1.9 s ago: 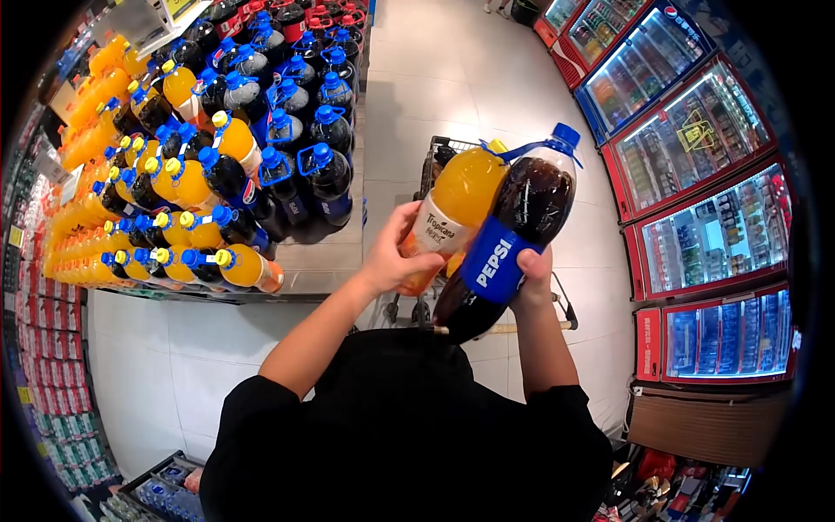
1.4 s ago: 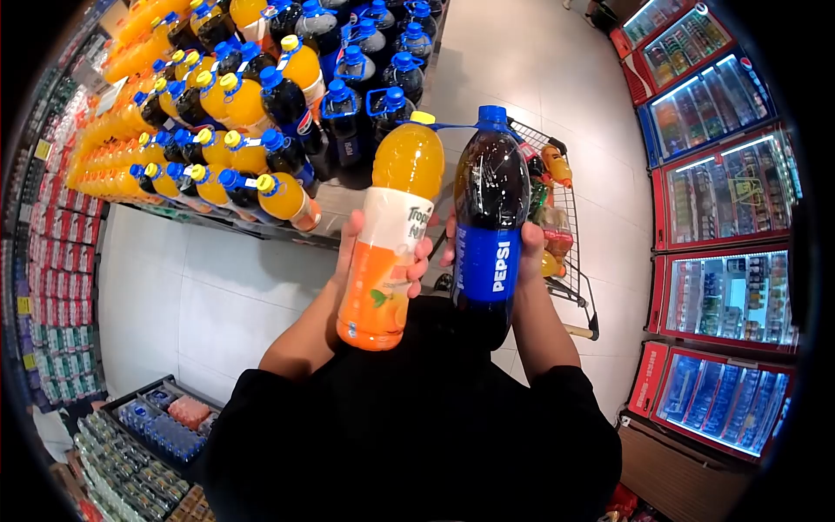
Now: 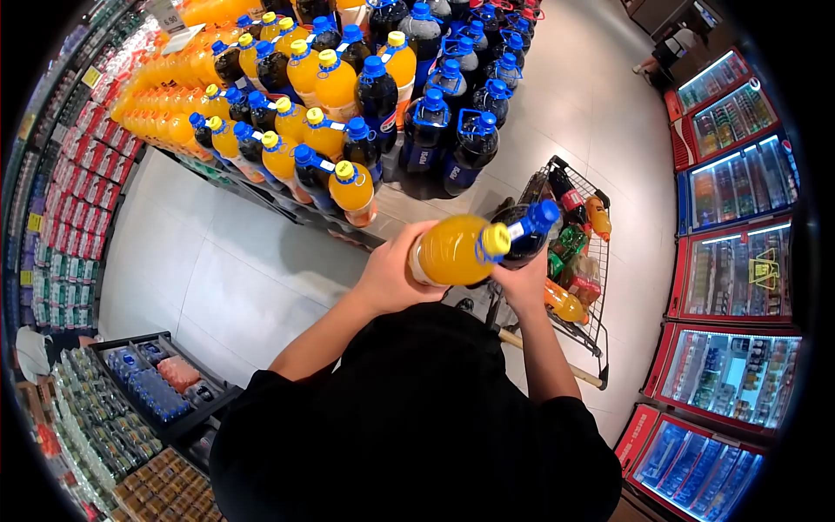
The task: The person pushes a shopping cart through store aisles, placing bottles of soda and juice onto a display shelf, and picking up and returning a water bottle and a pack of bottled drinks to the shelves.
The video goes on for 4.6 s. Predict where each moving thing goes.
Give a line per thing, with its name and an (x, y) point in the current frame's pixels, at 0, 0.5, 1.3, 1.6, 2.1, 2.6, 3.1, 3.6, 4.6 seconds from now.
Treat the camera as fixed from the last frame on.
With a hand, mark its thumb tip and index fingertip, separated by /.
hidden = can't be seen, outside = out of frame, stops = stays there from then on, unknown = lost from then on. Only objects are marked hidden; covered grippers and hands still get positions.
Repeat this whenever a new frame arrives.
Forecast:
Pepsi and orange juice twin pack: (485, 245) (439, 206) (432, 193) (427, 182) (417, 182) stops
wire shopping cart: (558, 254) (558, 254) (558, 254) (558, 254) (558, 254) (558, 254) (562, 258) (575, 237) (594, 177)
left hand: (447, 284)/(436, 227) (433, 230)/(422, 204) (423, 208)/(406, 191) (416, 199)/(396, 180) (408, 244)/(398, 230) (543, 347)/(546, 324) (511, 345)/(506, 339) (540, 318)/(534, 313) (597, 227)/(591, 223)
right hand: (482, 258)/(516, 224) (443, 226)/(482, 196) (437, 223)/(452, 199) (432, 213)/(450, 191) (455, 244)/(468, 227) (571, 340)/(576, 331) (588, 372)/(592, 378) (610, 347)/(613, 348) (649, 254)/(649, 256)

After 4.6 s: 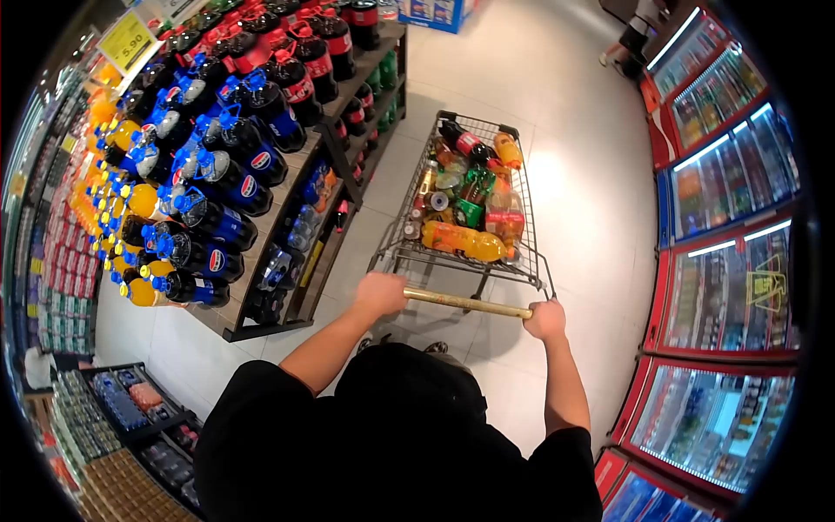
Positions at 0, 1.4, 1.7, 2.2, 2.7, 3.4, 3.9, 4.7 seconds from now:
wire shopping cart: (467, 202) (498, 117) (500, 106) (489, 84) (482, 63) (479, 46) (488, 34) (509, 20)
left hand: (401, 297)/(395, 292) (506, 161)/(501, 160) (523, 145)/(520, 146) (509, 115)/(504, 117) (489, 85)/(484, 87) (463, 60)/(460, 59) (459, 37)/(457, 37) (491, 18)/(489, 18)
right hand: (528, 317)/(531, 319) (587, 162)/(588, 163) (591, 141)/(591, 141) (573, 108)/(574, 108) (549, 78)/(551, 79) (530, 65)/(534, 65) (523, 50)/(526, 51) (543, 33)/(544, 34)

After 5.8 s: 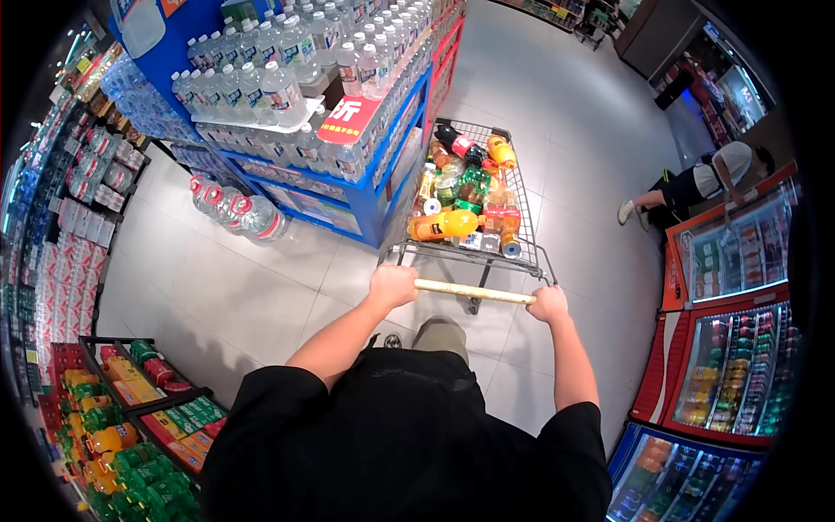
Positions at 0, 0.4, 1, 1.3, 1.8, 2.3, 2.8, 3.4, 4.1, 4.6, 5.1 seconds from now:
wire shopping cart: (467, 200) (465, 161) (449, 138) (442, 135) stops
clear water bottle with blue and white label: (283, 94) (283, 94) (283, 94) (283, 94) (306, 88) (370, 104) (373, 104) (341, 115) (296, 137) (384, 125) (433, 138)
left hand: (411, 285)/(406, 285) (400, 218)/(396, 217) (359, 130)/(355, 117) (285, 82)/(267, 79) (313, 76)/(302, 71) (351, 87)/(347, 82) (359, 103)/(351, 95) (339, 111)/(329, 108) (276, 140)/(303, 137) (371, 136)/(367, 123) (401, 181)/(404, 167)
right hand: (527, 310)/(535, 307) (504, 258)/(509, 262) (426, 195)/(438, 196) (423, 187)/(432, 190) (379, 134)/(381, 117) (382, 95)/(356, 103) (382, 96)/(361, 105) (357, 106)/(350, 103) (313, 138)/(312, 109) (385, 115)/(378, 120) (426, 129)/(444, 133)

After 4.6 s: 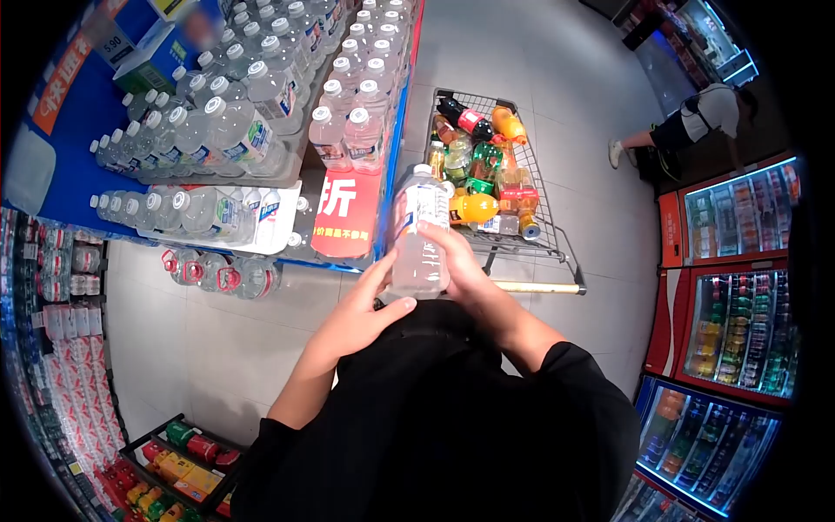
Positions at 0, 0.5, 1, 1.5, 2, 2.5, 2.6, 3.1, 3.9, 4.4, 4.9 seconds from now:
wire shopping cart: (483, 180) (484, 170) (483, 169) (484, 145) (500, 120) (498, 85) (497, 80) (498, 54) (496, 29) (494, 25) (500, 14)
clear water bottle with blue and white label: (420, 235) (475, 168) (438, 127) stops
red-wrapped four-pack of golden drinks: (518, 192) (518, 192) (518, 192) (518, 192) (518, 192) (518, 192) (518, 192) (518, 192) (510, 66) (510, 56) (513, 14)
left hand: (408, 303)/(392, 251) (449, 297)/(451, 270) (445, 285)/(439, 284) (450, 243)/(443, 243) (471, 185)/(463, 185) (480, 137)/(473, 138) (483, 128)/(476, 129) (485, 88)/(479, 88) (482, 58)/(478, 56) (475, 52)/(471, 51) (496, 29)/(485, 26)
right hand: (422, 228)/(409, 226) (466, 162)/(489, 160) (502, 193)/(507, 176) (554, 235)/(557, 250) (563, 182)/(564, 195) (563, 136)/(567, 149) (563, 131)/(566, 144) (553, 101)/(560, 111) (504, 52)/(521, 41) (507, 40)/(524, 37) (526, 1)/(527, 3)

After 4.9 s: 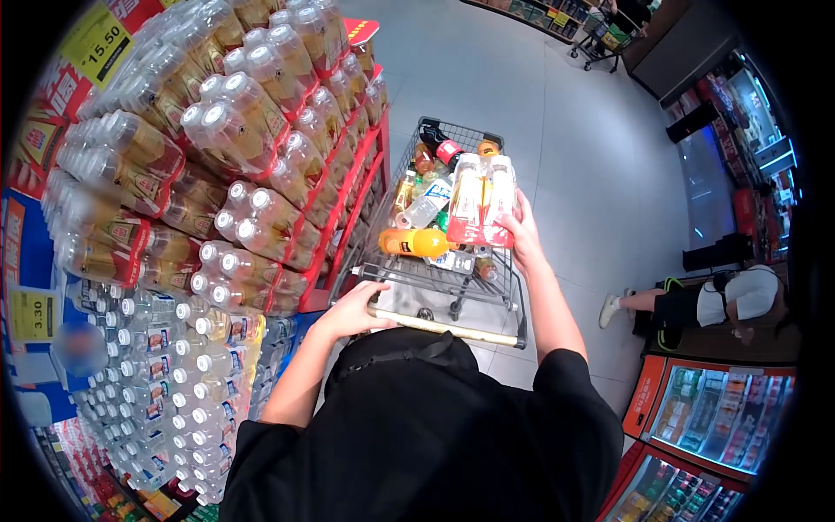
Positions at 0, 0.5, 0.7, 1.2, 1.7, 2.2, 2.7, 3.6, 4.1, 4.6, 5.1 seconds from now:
wire shopping cart: (450, 215) (440, 221) (440, 221) (440, 221) (440, 221) (440, 221) (440, 221) (440, 221) (440, 221) (440, 221) (476, 198)
red-wrapped four-pack of golden drinks: (481, 201) (367, 293) (348, 306) (303, 313) (305, 327) (329, 318) (298, 320) (203, 192) (206, 197) (215, 196) (215, 196)
left hand: (391, 322)/(389, 288) (348, 332)/(322, 251) (333, 346)/(302, 267) (249, 342)/(295, 289) (255, 328)/(296, 292) (281, 322)/(311, 307) (289, 348)/(260, 307) (187, 225)/(171, 223) (196, 236)/(194, 248) (364, 307)/(358, 274) (399, 309)/(392, 307)
right hand: (498, 215)/(511, 192) (398, 328)/(402, 243) (378, 339)/(377, 254) (352, 385)/(360, 259) (323, 403)/(331, 281) (337, 268)/(324, 252) (318, 384)/(346, 253) (213, 245)/(229, 169) (231, 249)/(239, 180) (464, 293)/(472, 269) (526, 321)/(537, 323)

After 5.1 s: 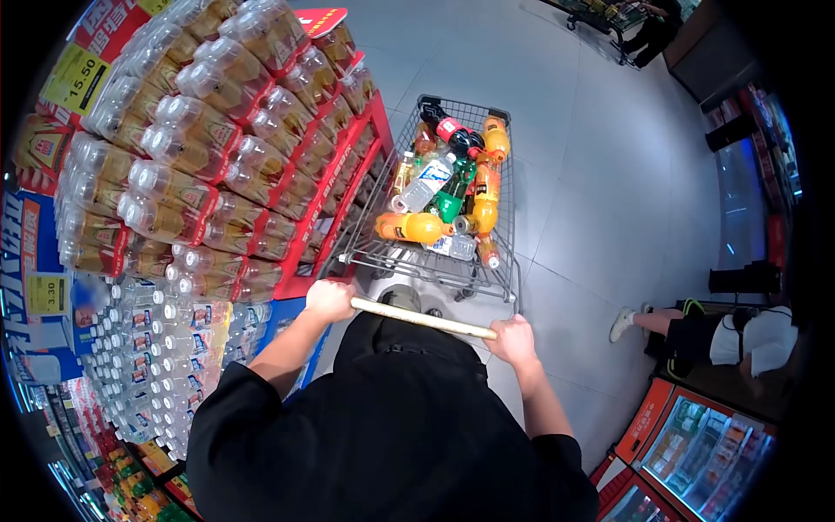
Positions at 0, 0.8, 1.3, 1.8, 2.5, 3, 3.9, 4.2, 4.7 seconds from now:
wire shopping cart: (446, 193) (492, 100) (534, 65) (525, 52) (482, 24) (453, 15) (393, 16) (374, 30) (358, 42)
left hand: (351, 305)/(345, 302) (458, 225)/(452, 230) (528, 182)/(523, 185) (559, 148)/(559, 152) (520, 97)/(518, 98) (501, 76)/(499, 78) (455, 65)/(452, 72) (444, 71)/(440, 76) (431, 70)/(425, 69)
right hand: (486, 335)/(498, 338) (578, 216)/(584, 217) (614, 153)/(618, 152) (616, 117)/(618, 116) (579, 76)/(582, 73) (549, 47)/(551, 46) (463, 25)/(468, 31) (369, 68)/(364, 69) (358, 93)/(355, 89)

